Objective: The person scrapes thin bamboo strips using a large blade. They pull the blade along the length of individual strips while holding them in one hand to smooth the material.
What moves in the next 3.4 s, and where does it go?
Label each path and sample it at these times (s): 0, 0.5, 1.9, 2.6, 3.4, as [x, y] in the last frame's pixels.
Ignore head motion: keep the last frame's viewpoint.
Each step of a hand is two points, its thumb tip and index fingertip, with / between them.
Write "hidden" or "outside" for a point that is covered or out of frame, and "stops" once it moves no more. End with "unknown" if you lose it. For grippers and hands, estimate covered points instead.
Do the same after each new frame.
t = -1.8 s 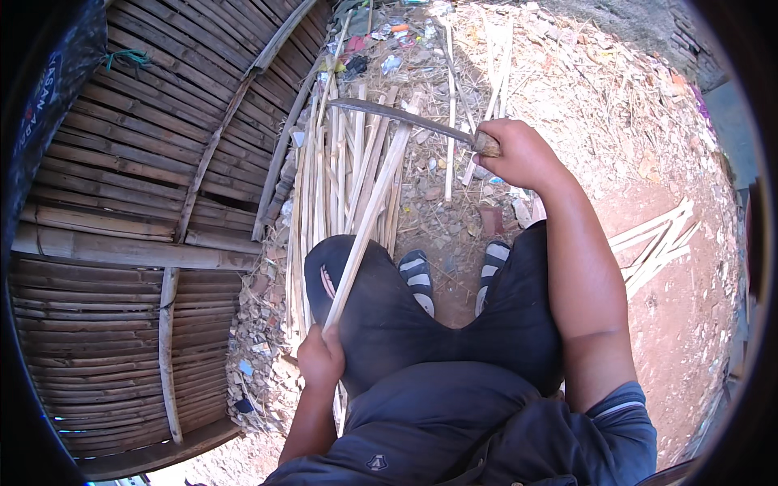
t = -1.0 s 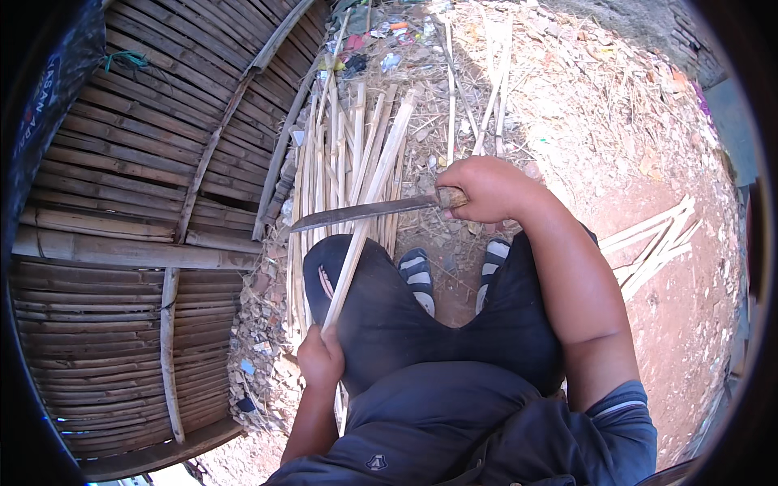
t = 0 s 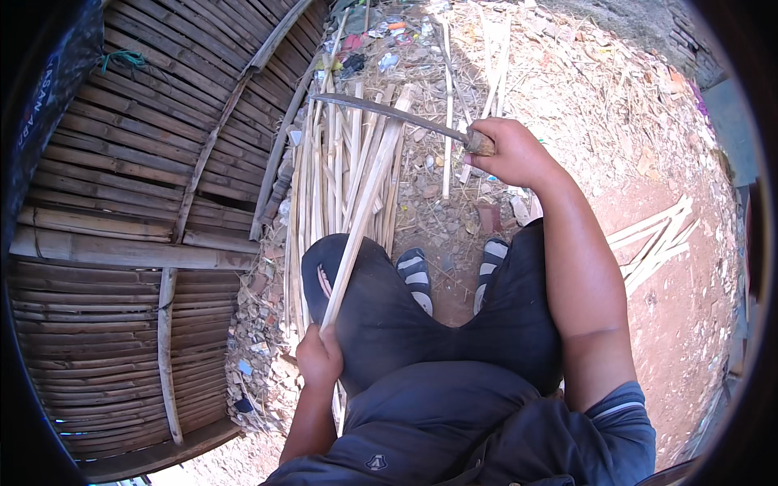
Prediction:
machete with wooden handle: [405, 117] [401, 128] [386, 136] [368, 193] [371, 226]
long pale bamboo strip: [361, 219] [363, 219] [362, 218] [361, 217] [358, 191]
left hand: [329, 327]/[325, 337] [329, 327]/[325, 338] [331, 325]/[326, 335] [330, 325]/[326, 336] [350, 316]/[339, 322]
right hand: [467, 165]/[467, 141] [467, 167]/[467, 144] [458, 172]/[453, 148] [450, 199]/[438, 178] [465, 213]/[453, 187]

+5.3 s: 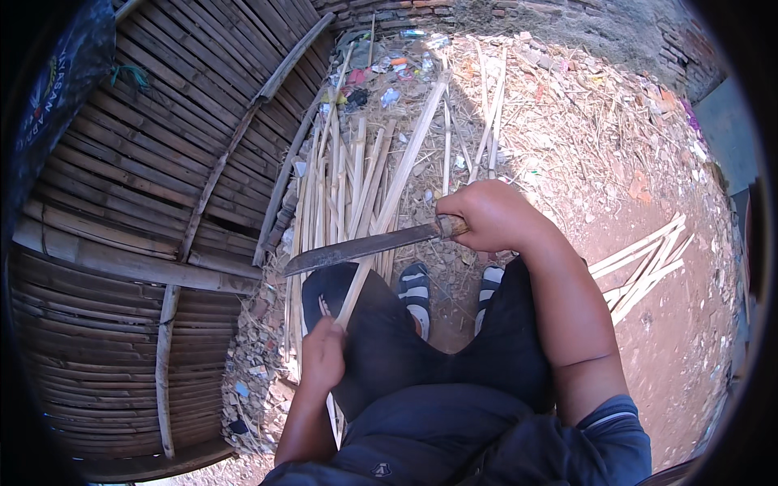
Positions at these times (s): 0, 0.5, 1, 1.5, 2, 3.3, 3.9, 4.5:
machete with wooden handle: [376, 243] [379, 237] [383, 231] [384, 218] [384, 215] [412, 147] [420, 135] [423, 137]
right hand: [460, 232]/[453, 217] [461, 225]/[457, 205] [458, 229]/[458, 208] [462, 227]/[464, 204] [461, 225]/[462, 203] [482, 185]/[485, 169] stops

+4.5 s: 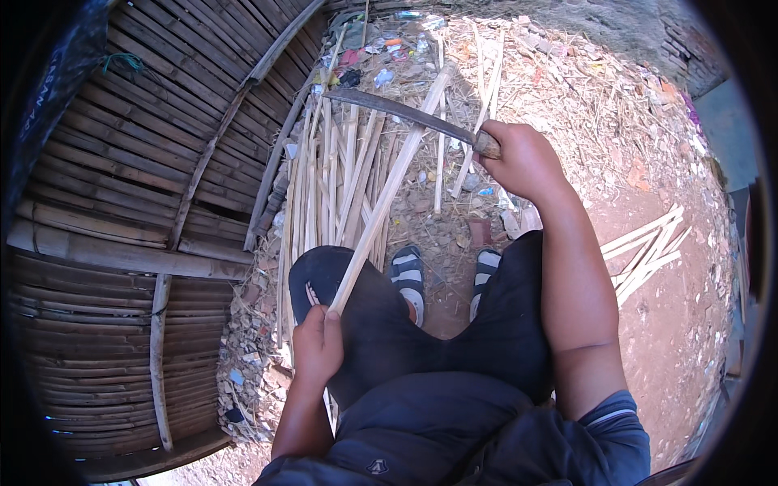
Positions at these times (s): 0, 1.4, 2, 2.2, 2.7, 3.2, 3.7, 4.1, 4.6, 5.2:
machete with wooden handle: [415, 115] [360, 246] [362, 257] [396, 131] [371, 193] [370, 226] [371, 218] [419, 112] [430, 104] [424, 104]
right hand: [479, 165]/[482, 150] [440, 233]/[435, 209] [440, 239]/[431, 218] [457, 182]/[458, 161] [449, 209]/[449, 187] [448, 223]/[445, 199] [450, 218]/[450, 195] [469, 172]/[476, 151] [471, 163]/[478, 140] [473, 161]/[481, 143]

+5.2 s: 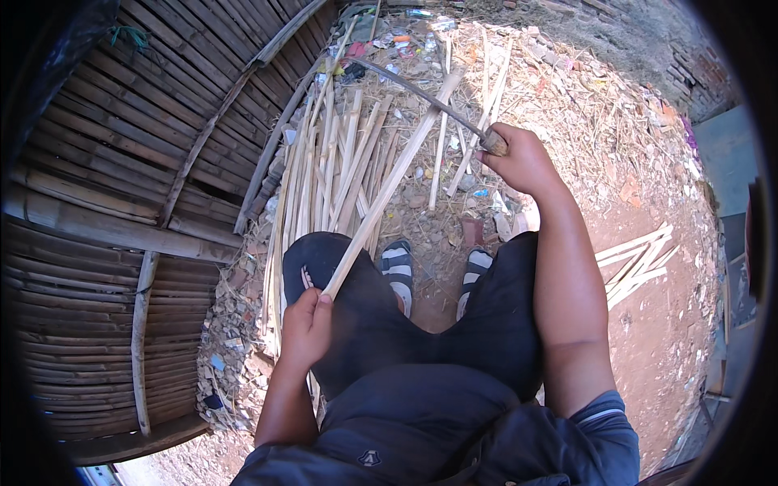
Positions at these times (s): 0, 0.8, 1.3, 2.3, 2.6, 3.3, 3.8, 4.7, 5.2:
machete with wooden handle: [433, 101] [375, 196] [391, 158] [407, 137] [370, 209] [387, 165] [377, 188] [401, 138] [412, 123]
right hand: [475, 161]/[484, 144] [451, 211]/[453, 190] [461, 194]/[464, 173] [467, 182]/[468, 161] [448, 216]/[445, 194] [457, 193]/[456, 171] [454, 203]/[450, 182] [463, 181]/[464, 160] [466, 175]/[470, 154]

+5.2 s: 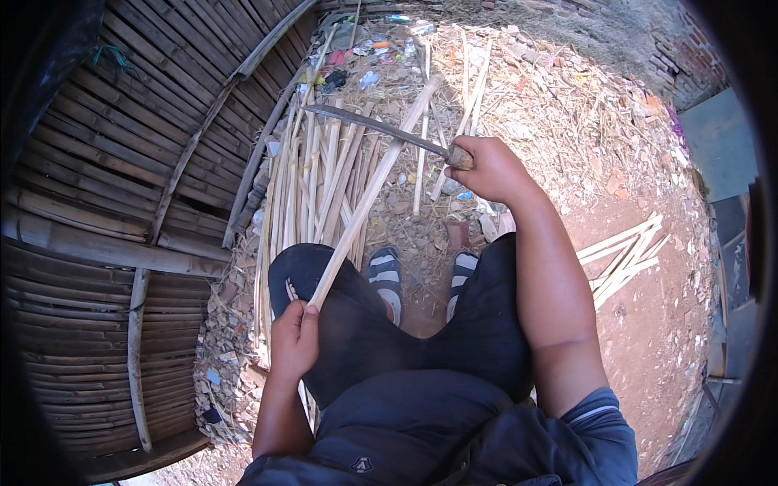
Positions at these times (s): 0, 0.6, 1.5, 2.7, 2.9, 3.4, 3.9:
machete with wooden handle: [390, 130] [402, 114] [356, 202] [351, 214] [377, 150] [352, 209] [350, 206]
right hand: [447, 179]/[450, 158] [452, 170]/[458, 152] [433, 205]/[436, 186] [432, 211]/[430, 191] [446, 182]/[451, 166] [433, 205]/[430, 186] [428, 209]/[426, 189]

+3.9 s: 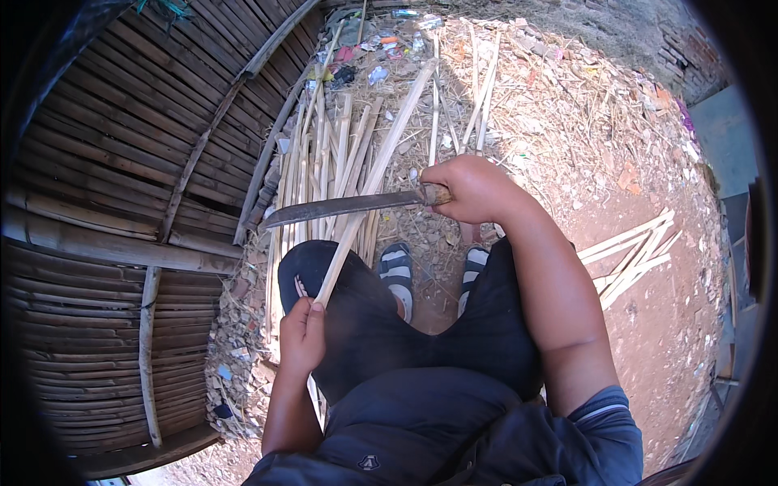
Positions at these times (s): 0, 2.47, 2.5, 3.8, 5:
machete with wooden handle: [359, 203] [355, 216] [354, 226] [364, 216] [351, 235]
right hand: [437, 205]/[435, 184] [438, 208]/[429, 192] [438, 209]/[428, 193] [443, 211]/[439, 192] [431, 222]/[424, 202]

